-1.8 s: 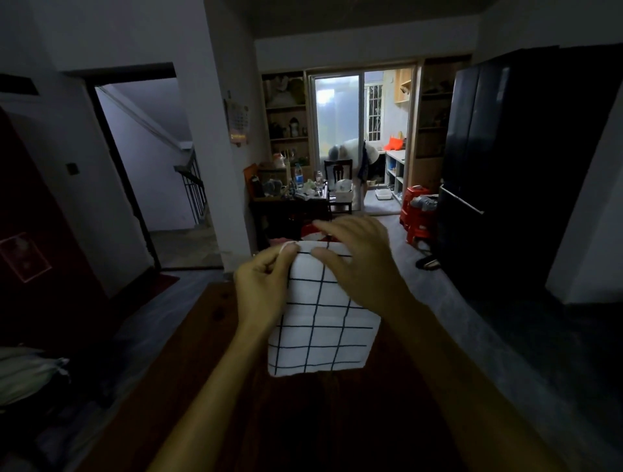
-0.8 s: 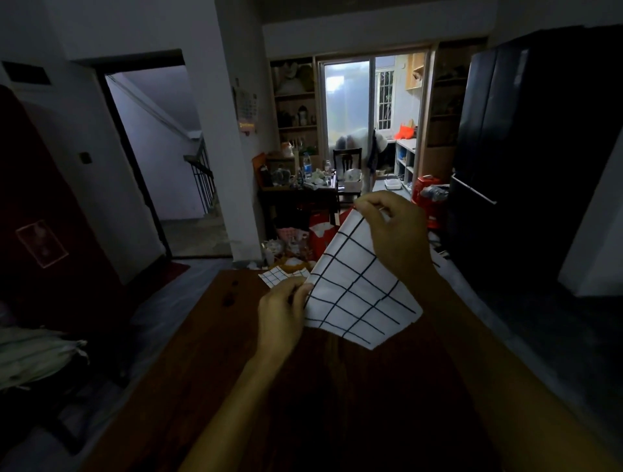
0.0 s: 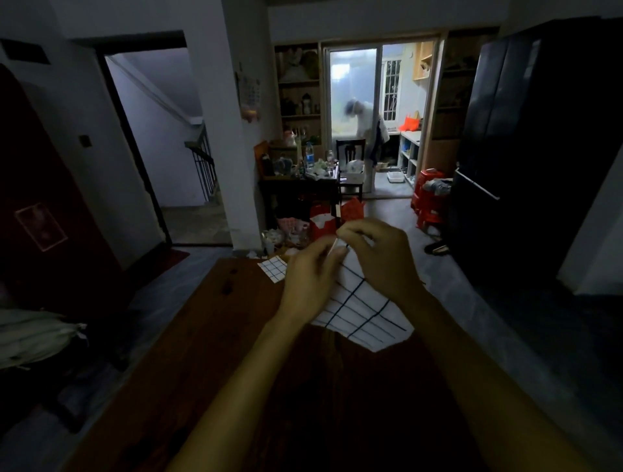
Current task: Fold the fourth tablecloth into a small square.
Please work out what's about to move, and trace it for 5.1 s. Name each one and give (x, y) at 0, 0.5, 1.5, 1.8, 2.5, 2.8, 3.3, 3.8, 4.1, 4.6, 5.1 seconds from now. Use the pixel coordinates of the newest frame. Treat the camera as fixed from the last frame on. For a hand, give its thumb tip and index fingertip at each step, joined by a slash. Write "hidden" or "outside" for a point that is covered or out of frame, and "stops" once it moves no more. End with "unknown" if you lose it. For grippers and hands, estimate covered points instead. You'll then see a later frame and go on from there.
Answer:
white grid-patterned tablecloth: (360, 300) (361, 299) (361, 307) (349, 295) (348, 301) (342, 300) (343, 298) (340, 296) (346, 307) (347, 289) (344, 300)
left hand: (342, 247)/(346, 244) (318, 281)/(326, 287) (337, 275)/(342, 269) (331, 262)/(337, 260) (324, 251)/(334, 242) (328, 250)/(333, 262) (318, 230)/(324, 237) (312, 231)/(314, 234) (352, 256)/(355, 257) (323, 267)/(323, 258) (321, 267)/(320, 257)
right hand: (351, 229)/(342, 230) (365, 218)/(358, 216) (378, 225)/(373, 219) (367, 228)/(361, 229) (353, 257)/(345, 253) (353, 256)/(347, 253) (359, 255)/(354, 261) (372, 273)/(376, 289) (359, 275)/(356, 272) (366, 263)/(360, 268) (368, 262)/(356, 273)

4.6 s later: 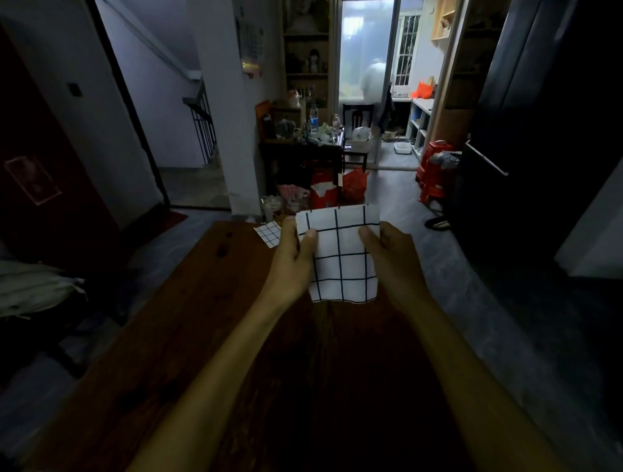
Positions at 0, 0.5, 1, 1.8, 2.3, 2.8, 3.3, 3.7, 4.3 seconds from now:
white grid-patterned tablecloth: (340, 254) (335, 265) (340, 268) (305, 297) (263, 339) (52, 393) outside outside outside
left hand: (315, 229)/(316, 220) (313, 228)/(313, 218) (305, 227)/(314, 226) (287, 254)/(283, 255) (225, 268)/(229, 280) outside outside outside outside
right hand: (362, 227)/(355, 233) (363, 226)/(350, 238) (376, 222)/(376, 249) (307, 255)/(315, 274) (253, 286)/(260, 304) (113, 341)/(120, 367) outside outside outside

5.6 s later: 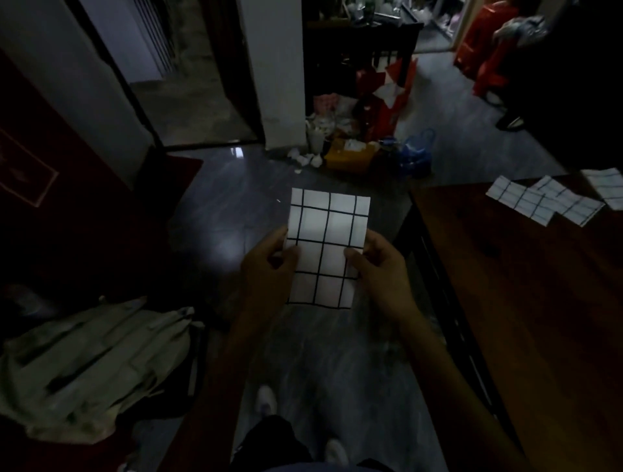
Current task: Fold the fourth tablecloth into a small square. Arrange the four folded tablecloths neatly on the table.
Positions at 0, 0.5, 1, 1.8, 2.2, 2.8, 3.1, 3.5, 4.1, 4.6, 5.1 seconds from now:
white grid-patterned tablecloth: (325, 248) (332, 117) (381, 88) (499, 84) (499, 139) (487, 212) (483, 214) stops
left hand: (297, 244)/(294, 224) (311, 104)/(317, 90) (369, 76)/(377, 72) (503, 66)/(516, 67) (516, 125)/(532, 132) (510, 201)/(530, 215) (506, 203)/(518, 218) (548, 188)/(558, 199) (529, 181)/(547, 197) (557, 200)/(556, 208) (565, 204)/(577, 215)
right hand: (346, 252)/(349, 229) (342, 114)/(346, 102) (391, 84)/(402, 69) (500, 82)/(522, 81) (497, 131)/(511, 141) (479, 204)/(476, 220) (472, 204)/(472, 217) (517, 192)/(525, 200) (527, 182)/(529, 195) (533, 203)/(537, 217) (544, 202)/(544, 218)

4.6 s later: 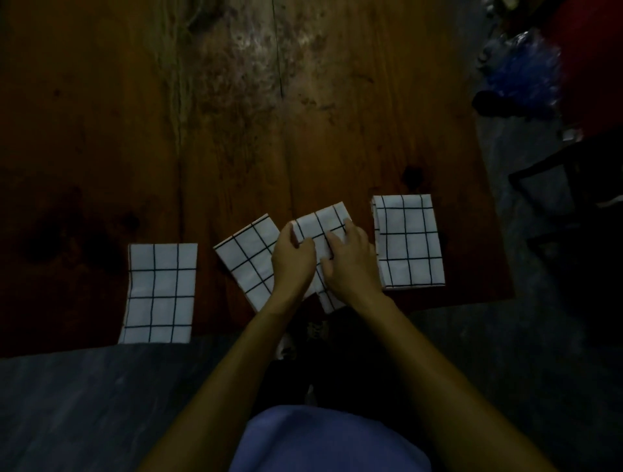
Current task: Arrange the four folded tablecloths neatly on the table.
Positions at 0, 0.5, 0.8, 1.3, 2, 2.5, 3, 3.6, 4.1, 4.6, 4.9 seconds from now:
white grid-patterned tablecloth: (326, 253) (335, 242) (338, 245) (338, 245) (338, 245) (338, 245) (338, 245) (336, 245) (321, 248) stops
white grid-patterned tablecloth: (253, 260) (257, 266) (262, 267) (240, 262) stops
white grid-patterned tablecloth: (159, 293) (159, 293) (159, 293) (159, 293) (167, 297) (136, 276) (130, 275) stops
left hand: (307, 238)/(309, 227) (285, 240)/(278, 218) (239, 245)/(226, 222) (218, 226)/(222, 212) (169, 258)/(171, 237) (136, 229)/(139, 220) (192, 243)/(191, 222) (315, 236)/(301, 215) (306, 237)/(291, 216) (348, 241)/(339, 213) (343, 250)/(323, 224)
right hand: (324, 254)/(329, 226) (305, 255)/(314, 228) (272, 259)/(273, 237) (254, 260)/(257, 238) (181, 279)/(183, 257) (142, 267)/(150, 248) (228, 252)/(227, 236) (343, 249)/(351, 230) (328, 253)/(335, 233) (382, 234)/(394, 214) (378, 234)/(391, 210)

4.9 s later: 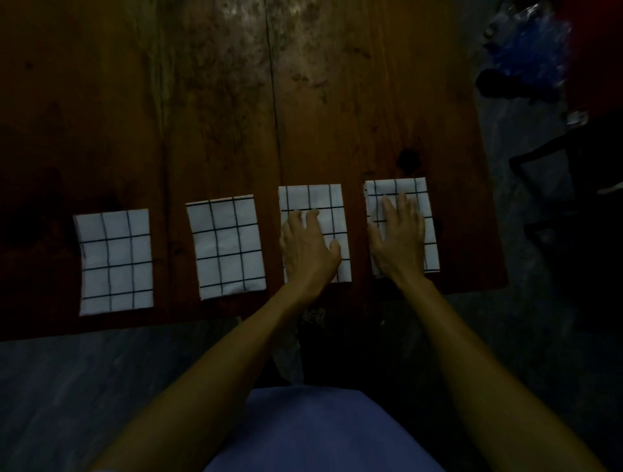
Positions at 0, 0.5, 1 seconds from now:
left hand: (335, 237)/(315, 210) (227, 226)/(212, 197) (225, 228)/(212, 195)
right hand: (372, 221)/(386, 196) (220, 229)/(225, 200) (225, 231)/(235, 200)

